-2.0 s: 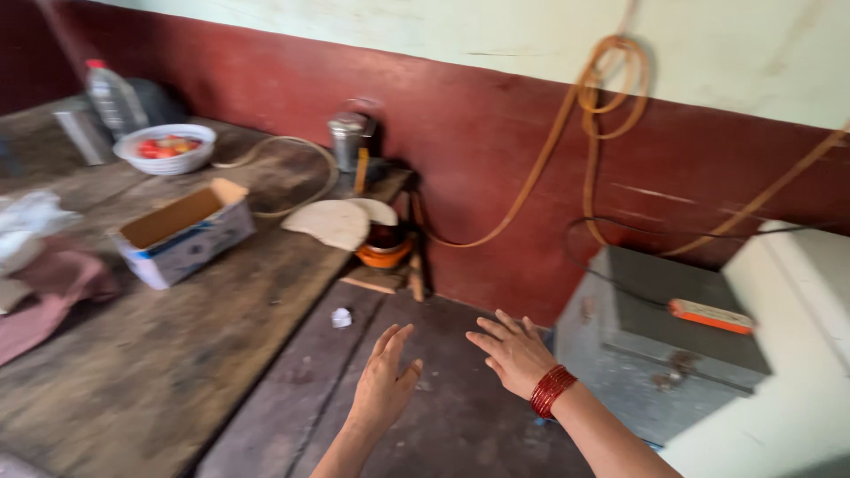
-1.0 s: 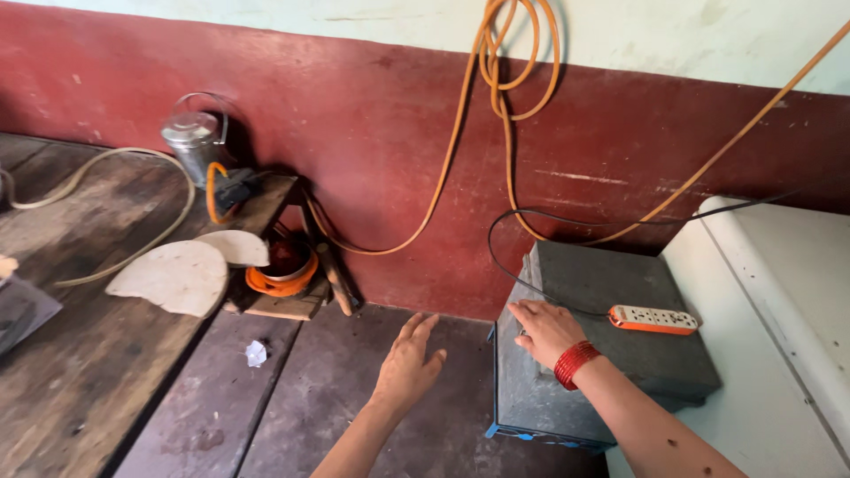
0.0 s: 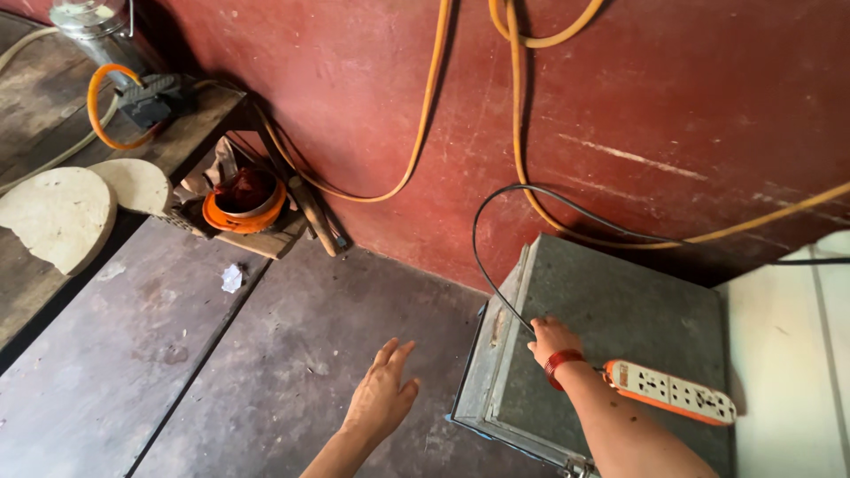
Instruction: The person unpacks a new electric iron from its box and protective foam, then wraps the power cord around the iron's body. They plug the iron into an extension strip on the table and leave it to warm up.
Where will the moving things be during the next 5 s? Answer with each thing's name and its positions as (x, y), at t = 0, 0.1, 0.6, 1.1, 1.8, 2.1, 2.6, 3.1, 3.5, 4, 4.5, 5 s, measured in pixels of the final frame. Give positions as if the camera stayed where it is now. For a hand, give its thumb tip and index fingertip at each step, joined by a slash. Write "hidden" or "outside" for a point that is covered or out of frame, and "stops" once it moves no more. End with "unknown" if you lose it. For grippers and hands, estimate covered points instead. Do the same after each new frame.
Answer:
orange and white power strip: (669, 393) (671, 392) (573, 381) (282, 451) outside outside outside outside (54, 305) (74, 309) (66, 325) (42, 322)
left hand: (414, 383)/(407, 343) (410, 383)/(402, 344) (365, 394)/(359, 354) (185, 442)/(172, 395) outside outside outside outside outside outside outside (4, 338)/(8, 287)
right hand: (531, 345)/(537, 329) (530, 340)/(536, 327) (500, 293)/(504, 289) (311, 273)/(313, 271) outside outside (75, 257)/(91, 255) (168, 284)/(170, 291) (188, 288)/(192, 296) (202, 287)/(203, 296) (119, 306)/(149, 312) (81, 351)/(113, 291)

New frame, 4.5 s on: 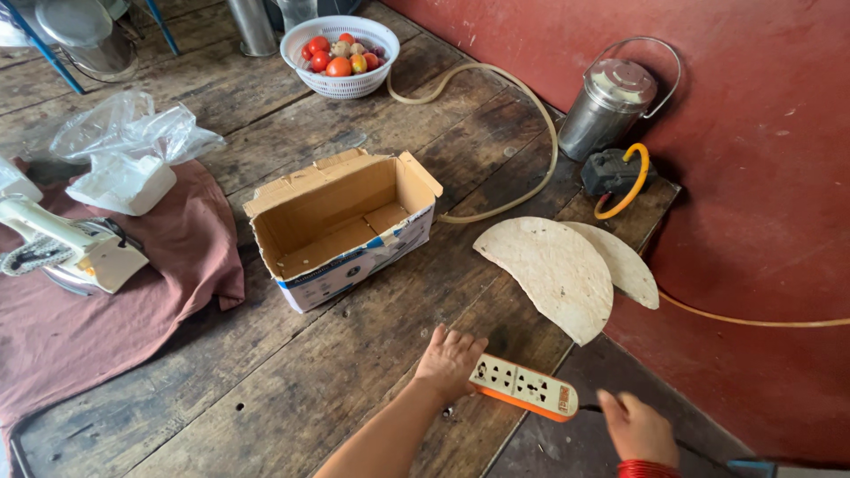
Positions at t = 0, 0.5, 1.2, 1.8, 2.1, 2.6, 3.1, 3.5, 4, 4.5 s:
orange and white power strip: (521, 386) (522, 383) (502, 361) (503, 359) (500, 358) (464, 336) stops
larger half-round stone slab: (551, 272) (551, 272) (549, 283) (532, 295) (530, 293) (523, 270) stops
left hand: (474, 395)/(482, 338) (479, 382)/(493, 331) (455, 371)/(463, 318) (459, 366)/(465, 312) (458, 362)/(462, 311) (387, 377)/(383, 320) (255, 404)/(229, 347) (161, 420)/(146, 375) (125, 389)/(124, 364) (123, 390)/(125, 383)
right hand: (597, 396)/(604, 406) (543, 426)/(578, 372) (580, 337)/(583, 341) (555, 351)/(568, 373) (554, 346)/(576, 354) (471, 334)/(493, 293) (336, 354)/(346, 304) (223, 381)/(210, 339) (226, 319)/(202, 307) (244, 328)/(232, 329)

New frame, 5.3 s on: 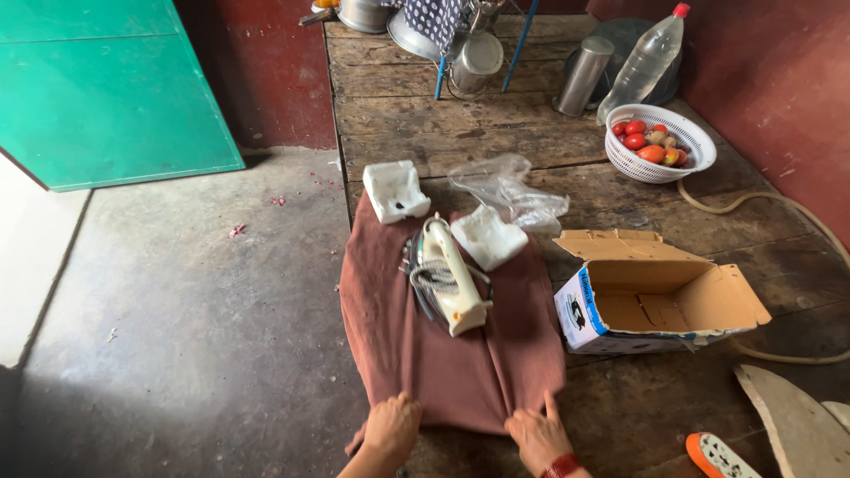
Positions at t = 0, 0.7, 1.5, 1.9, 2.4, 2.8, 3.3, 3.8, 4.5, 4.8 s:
reddish-brown cloth: (452, 339) (451, 393) stops
cream electric iron: (449, 276) (449, 276) (424, 299) (436, 305) (445, 312) (449, 318) stops
braided iron power cord: (436, 276) (436, 276) (417, 291) (452, 295) (490, 316) (525, 325) (566, 359) (625, 377) outside hidden
left hand: (409, 420)/(410, 417) (426, 382)/(436, 364) (461, 351)/(468, 311) (455, 350)/(465, 314) (449, 349)/(463, 314) (447, 356)/(461, 313) (447, 352)/(462, 315) (471, 357)/(478, 323) (502, 366)/(509, 338) (545, 356)/(566, 326)
right hand: (522, 429)/(513, 433) (502, 355)/(498, 340) (487, 318)/(472, 309) (497, 316)/(493, 301) (526, 330)/(526, 318) (528, 345)/(541, 325) (573, 330)/(572, 317) (645, 299)/(637, 288) (647, 334)/(639, 323) (628, 352)/(619, 343)

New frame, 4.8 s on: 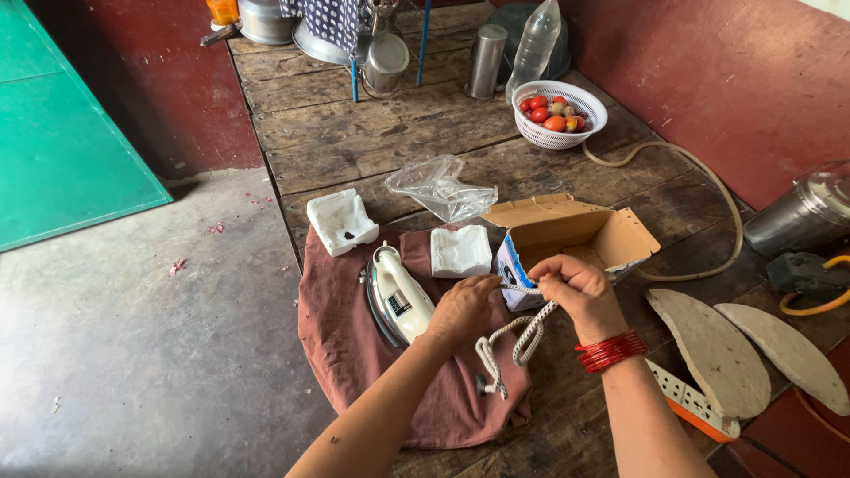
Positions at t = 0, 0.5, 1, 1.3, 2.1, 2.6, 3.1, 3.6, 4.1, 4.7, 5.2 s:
braided iron power cord: (519, 329) (514, 329) (469, 316) (458, 326) (463, 285) (471, 337) (458, 320) (458, 342) (462, 328) (470, 316) (463, 315)
left hand: (485, 306)/(498, 276) (489, 288)/(490, 281) (431, 282)/(430, 277) (405, 310)/(406, 309) (434, 319)/(437, 312) (424, 326)/(432, 316) (416, 320)/(425, 312) (437, 310)/(439, 307) (421, 310)/(425, 309) (416, 307)/(416, 306) (417, 296)/(414, 297)
right hand: (544, 283)/(536, 277) (519, 289)/(522, 278) (483, 302)/(474, 296) (469, 300)/(456, 307) (449, 314)/(457, 311) (460, 306)/(463, 307) (474, 302)/(465, 301) (462, 300)/(455, 300) (479, 301)/(467, 300) (475, 296)/(475, 295) (473, 280)/(472, 280)

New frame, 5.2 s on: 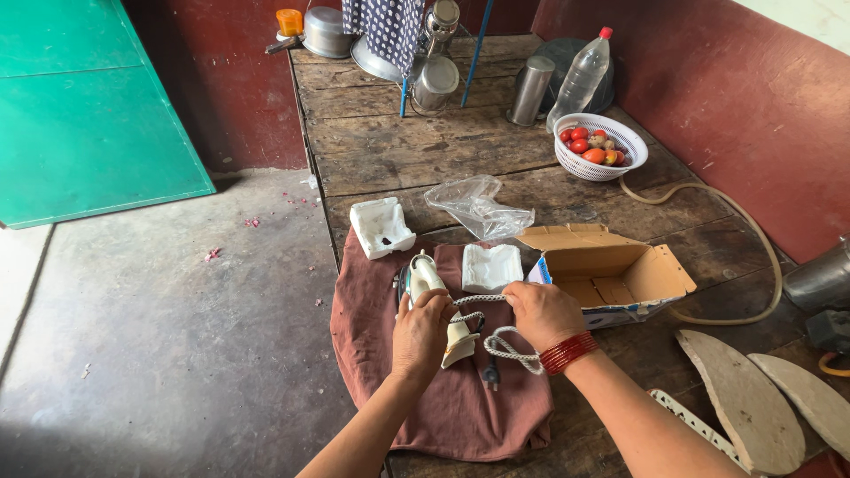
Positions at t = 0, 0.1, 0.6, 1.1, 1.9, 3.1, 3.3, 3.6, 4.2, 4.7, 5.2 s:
braided iron power cord: (497, 329) (494, 328) (491, 335) (483, 343) (479, 325) (483, 316) (484, 316) (480, 313) (477, 317) (477, 317) (467, 306)
left hand: (453, 306)/(450, 307) (455, 306)/(450, 304) (480, 307)/(476, 288) (467, 305)/(471, 296) (441, 277)/(440, 276) (451, 283)/(454, 262) (460, 291)/(472, 276) (459, 304)/(474, 299) (469, 300)/(474, 292) (459, 297)/(466, 290) (415, 281)/(417, 274)
right hand: (509, 297)/(508, 296) (508, 295)/(507, 295) (499, 298)/(496, 293) (488, 293)/(486, 288) (491, 299)/(493, 307) (505, 298)/(491, 303) (500, 301)/(486, 301) (501, 307)/(493, 303) (494, 306)/(486, 308) (501, 303)/(494, 316) (513, 310)/(502, 311)

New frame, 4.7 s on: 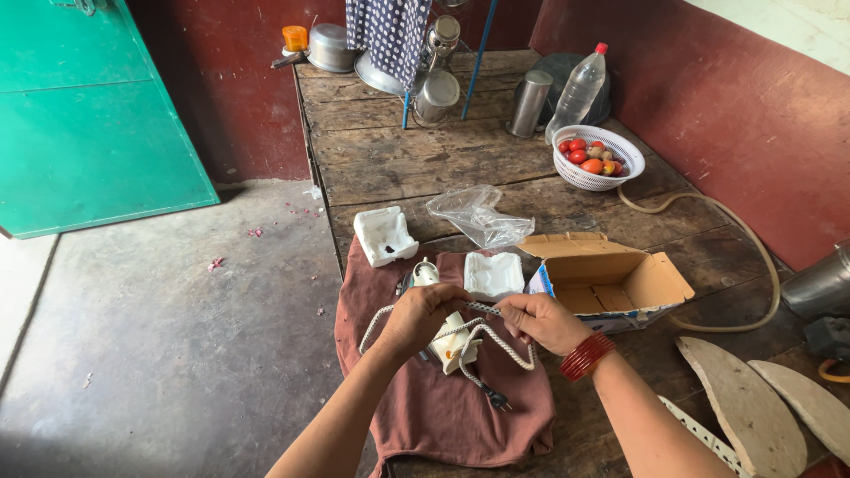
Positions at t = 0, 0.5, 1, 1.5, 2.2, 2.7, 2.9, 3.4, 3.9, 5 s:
braided iron power cord: (478, 324) (468, 314) (468, 312) (475, 328) (473, 323) (475, 324) (475, 325) (465, 320) (422, 358) (392, 382)
left hand: (461, 305)/(467, 298) (417, 289)/(418, 282) (408, 287)/(411, 281) (473, 323)/(472, 316) (462, 315)/(462, 309) (475, 319)/(469, 317) (471, 313)/(468, 312) (448, 304)/(448, 304) (435, 308)/(440, 306) (419, 310)/(419, 301)
right hand: (502, 310)/(495, 324) (513, 317)/(502, 318) (514, 329)/(492, 299) (504, 336)/(480, 300) (504, 323)/(492, 319) (493, 320)/(484, 316) (494, 316)/(483, 308) (496, 316)/(489, 315) (471, 301)/(456, 298) (456, 308)/(432, 304)

